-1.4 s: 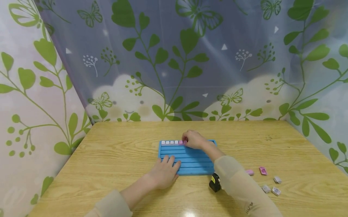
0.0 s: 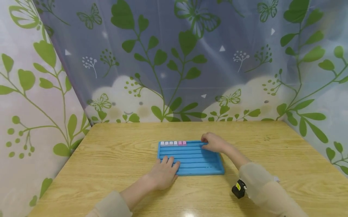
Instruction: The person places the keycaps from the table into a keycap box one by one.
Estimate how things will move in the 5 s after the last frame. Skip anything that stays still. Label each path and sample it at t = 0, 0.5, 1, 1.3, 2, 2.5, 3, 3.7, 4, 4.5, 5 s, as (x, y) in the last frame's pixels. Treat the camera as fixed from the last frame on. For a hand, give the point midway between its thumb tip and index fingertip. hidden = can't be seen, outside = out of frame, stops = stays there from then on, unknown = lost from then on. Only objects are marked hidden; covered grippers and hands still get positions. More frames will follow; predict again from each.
white keycap: (277, 178) (277, 178) (277, 178) (277, 178) (274, 178) (271, 175) (259, 165) (244, 152) (230, 150) (212, 146) (205, 143)
right hand: (201, 143) (212, 143) (228, 152) (243, 158) (270, 174) (268, 173) (267, 165) (239, 151) (225, 148) (208, 146) (201, 143)

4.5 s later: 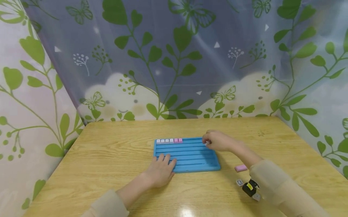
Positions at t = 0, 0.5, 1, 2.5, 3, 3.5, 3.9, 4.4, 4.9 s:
white keycap: (208, 143) (201, 140) (196, 138) (188, 140) (185, 140) stops
right hand: (204, 143) (197, 140) (193, 137) (185, 139) stops

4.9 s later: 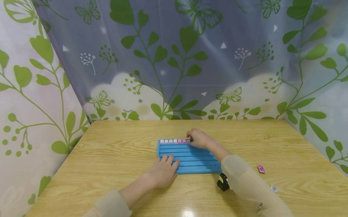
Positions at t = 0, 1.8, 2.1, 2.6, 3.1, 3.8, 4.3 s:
white keycap: (275, 189) (275, 189) (275, 189) (271, 185) (260, 173) (247, 158) (235, 153)
right hand: (188, 139) (266, 175) (269, 181) (266, 179) (262, 171) (240, 156) (229, 152)

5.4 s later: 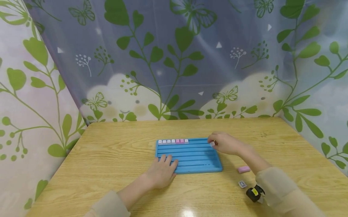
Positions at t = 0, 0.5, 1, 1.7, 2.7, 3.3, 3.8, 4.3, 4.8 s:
white keycap: (213, 143) (206, 139) (198, 140) (192, 141) stops
right hand: (209, 142) (202, 139) (195, 139) (190, 139) (188, 139) (191, 140) (201, 139) (214, 145) (233, 162)

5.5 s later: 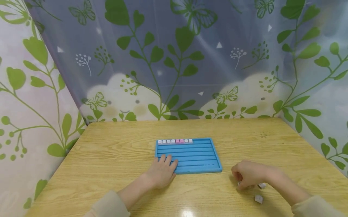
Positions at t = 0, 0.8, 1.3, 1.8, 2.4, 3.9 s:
white keycap: (240, 183) (228, 163) (216, 151) (216, 154) (211, 153) (202, 149)
right hand: (235, 182) (222, 162) (212, 151) (211, 153) (208, 153) (200, 149)

